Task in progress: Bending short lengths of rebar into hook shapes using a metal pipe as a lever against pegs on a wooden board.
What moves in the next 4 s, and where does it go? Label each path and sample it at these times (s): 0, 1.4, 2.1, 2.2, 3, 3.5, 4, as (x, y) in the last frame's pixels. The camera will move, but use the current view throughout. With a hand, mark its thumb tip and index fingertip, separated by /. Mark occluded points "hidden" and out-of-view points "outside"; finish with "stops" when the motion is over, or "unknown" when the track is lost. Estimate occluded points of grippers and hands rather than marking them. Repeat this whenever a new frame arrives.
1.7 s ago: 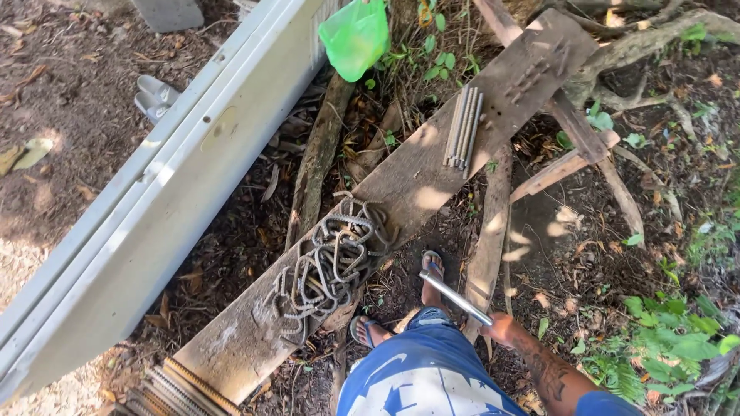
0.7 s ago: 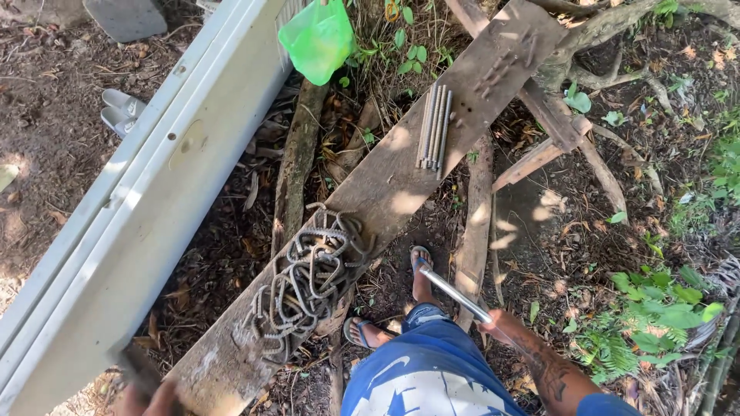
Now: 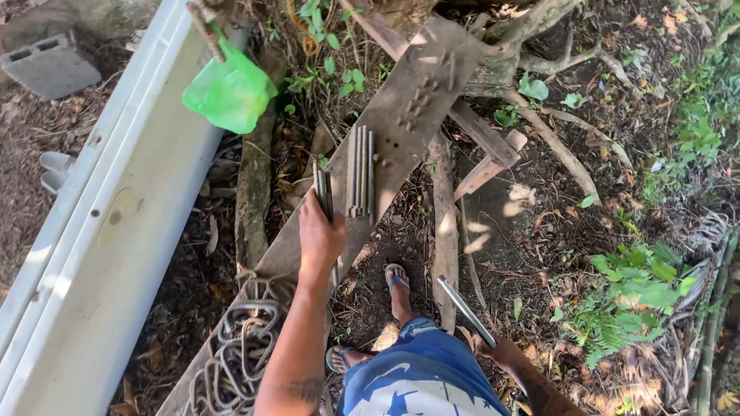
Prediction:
shiny metal pipe: (472, 318) (453, 262) (489, 260) (484, 256) (456, 253) (438, 247) (291, 251)
bunch of short straight rebar rods: (325, 214) (339, 210) (339, 208) (342, 202) (345, 204) (342, 197) (342, 197)
left hand: (337, 216)/(311, 192) (338, 177)/(317, 142) (342, 174)/(327, 148) (347, 188)/(327, 154) (350, 265)/(339, 230) (357, 291)/(338, 270) (301, 361)/(287, 348)
right hand: (477, 349)/(482, 350) (478, 281)/(483, 281) (496, 288)/(502, 297) (493, 283)/(500, 291) (483, 270)/(486, 265) (454, 265)/(462, 259) (294, 260)/(285, 239)

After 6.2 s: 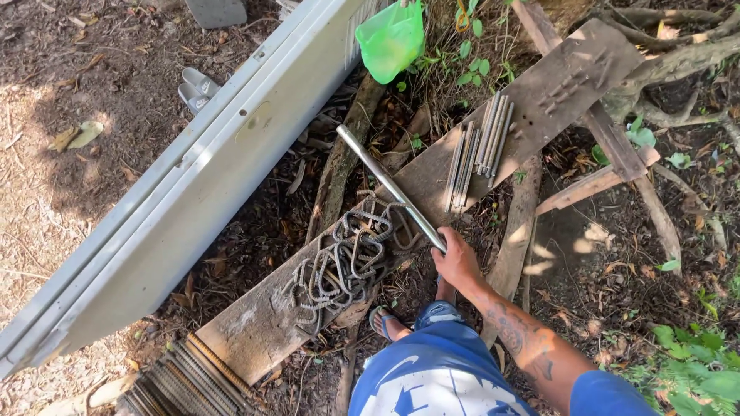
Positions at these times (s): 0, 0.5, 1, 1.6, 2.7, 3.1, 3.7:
shiny metal pipe: (395, 194) (397, 193) (428, 217) (521, 219) (498, 211) (511, 223) (507, 213)
bunch of short straight rebar rods: hidden hidden (254, 314) (437, 185) (435, 175) (429, 183) (429, 183)
right hand: (436, 250)/(442, 231) (435, 255)/(442, 241) (456, 285)/(462, 271) (523, 293)/(527, 285) (518, 277)/(520, 268) (527, 291)/(531, 280) (519, 289)/(526, 277)

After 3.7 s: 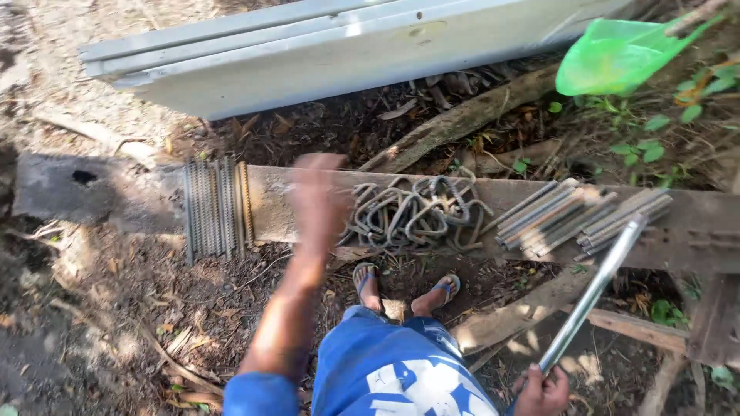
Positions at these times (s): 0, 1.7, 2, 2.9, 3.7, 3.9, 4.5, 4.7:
shiny metal pipe: (587, 303) (573, 312) (580, 312) (585, 318) (607, 291) (612, 290) (618, 291) (619, 295)
bunch of short straight rebar rods: hidden hidden hidden (534, 212) (515, 199) (515, 203) (534, 209) (528, 207)
right hand: (535, 367)/(548, 364) (518, 372)/(528, 369) (524, 371)/(534, 369) (551, 383)/(555, 381) (577, 354)/(581, 350) (581, 356)/(585, 352) (585, 358)/(591, 355) (586, 360)/(592, 356)

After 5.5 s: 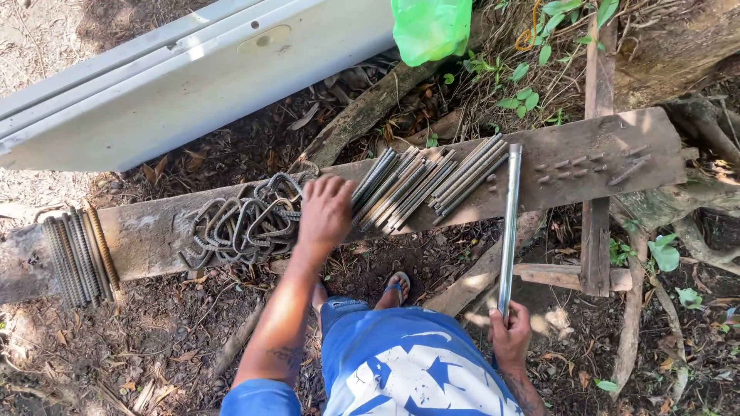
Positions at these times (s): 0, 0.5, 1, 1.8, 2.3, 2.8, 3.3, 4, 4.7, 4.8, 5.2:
shiny metal pipe: (509, 237) (511, 239) (516, 247) (522, 248) (524, 266) (482, 264) (464, 270) (473, 259) (471, 284) (468, 283) (475, 282)
pile of bent rebar hooks: (249, 225) (247, 223) (244, 219) (265, 222) (271, 214) stops
bunch of short straight rebar rods: hidden hidden hidden hidden (79, 248) (92, 249) (88, 251) (118, 241) (100, 237) (97, 237) (136, 225)
left hand: (346, 200)/(351, 183) (308, 220)/(328, 197) (310, 222)/(321, 191) (333, 180)/(321, 164) (128, 213)/(70, 223) (108, 243)/(96, 251) (119, 248)/(65, 254) (130, 244)/(101, 241) unknown
right hand: (494, 309)/(502, 303) (497, 311)/(505, 306) (497, 316)/(505, 313) (492, 320)/(504, 314) (479, 336)/(492, 333) (449, 318)/(460, 315) (429, 325)/(441, 323) (434, 316)/(448, 313) (425, 335)/(436, 334) (425, 335)/(436, 333) (434, 332)/(445, 331)

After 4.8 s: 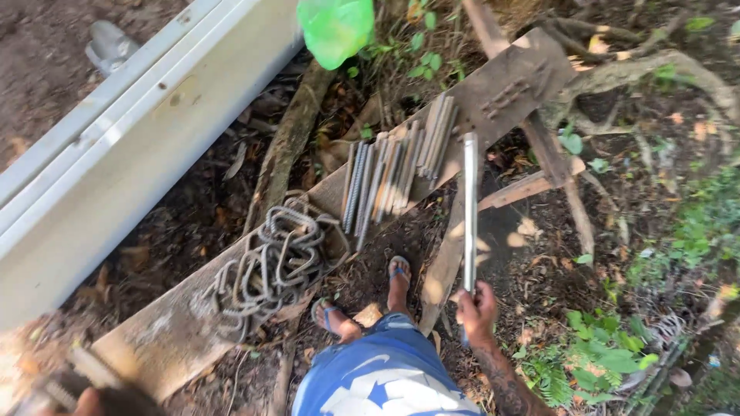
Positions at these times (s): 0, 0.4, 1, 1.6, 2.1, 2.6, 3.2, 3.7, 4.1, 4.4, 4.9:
shiny metal pipe: (469, 231) (475, 226) (490, 228) (488, 222) (483, 228) (479, 229) (492, 223) (491, 212) (486, 225) (480, 229) (474, 230)
bunch of short straight rebar rods: (81, 389) (131, 348) (208, 299) (203, 317) stops
bunch of short straight rebar rods: (109, 386) (109, 386) (109, 386) (109, 386) (82, 399) (83, 390) (90, 393) (79, 402) (75, 399) stops
left hand: (93, 385)/(68, 405) (142, 331)/(126, 327) (216, 308)/(184, 301) (92, 394)/outside (120, 369)/(79, 392) (132, 363)/(69, 401) (125, 369)/outside (133, 367)/outside (132, 366)/(60, 410) (136, 364)/(95, 396) (123, 373)/(100, 386)
right hand: (460, 293)/(466, 286) (466, 286)/(473, 280) (480, 286)/(486, 279) (478, 285)/(485, 278) (475, 288)/(482, 282) (473, 285)/(479, 279) (478, 282)/(483, 280) (476, 276)/(482, 275) (470, 278)/(476, 277) (465, 282)/(467, 282) (454, 282)/(459, 281)

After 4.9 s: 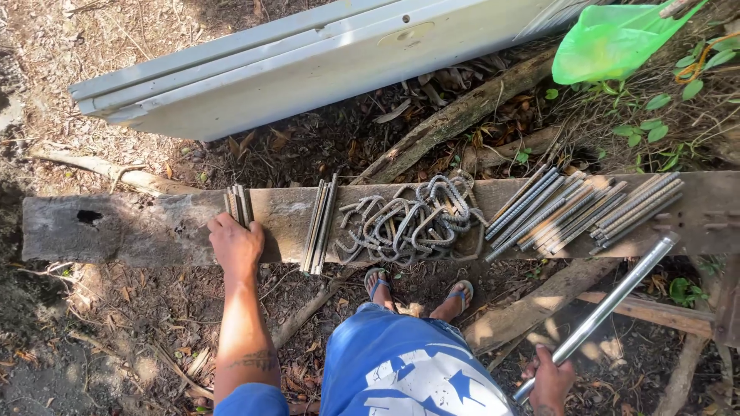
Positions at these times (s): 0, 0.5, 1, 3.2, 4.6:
shiny metal pipe: (595, 318) (600, 322) (599, 321) (551, 284) (570, 153)
bunch of short straight rebar rods: (240, 223) (250, 218) (259, 224) hidden hidden
left hand: (250, 224)/(231, 222) (250, 217)/(245, 215) (284, 215)/(272, 204) (457, 243)/(464, 231) unknown
right hand: (538, 347)/(543, 349) (544, 352)/(549, 353) (545, 353)/(550, 355) (524, 347)/(526, 350) (598, 174)/(596, 169)

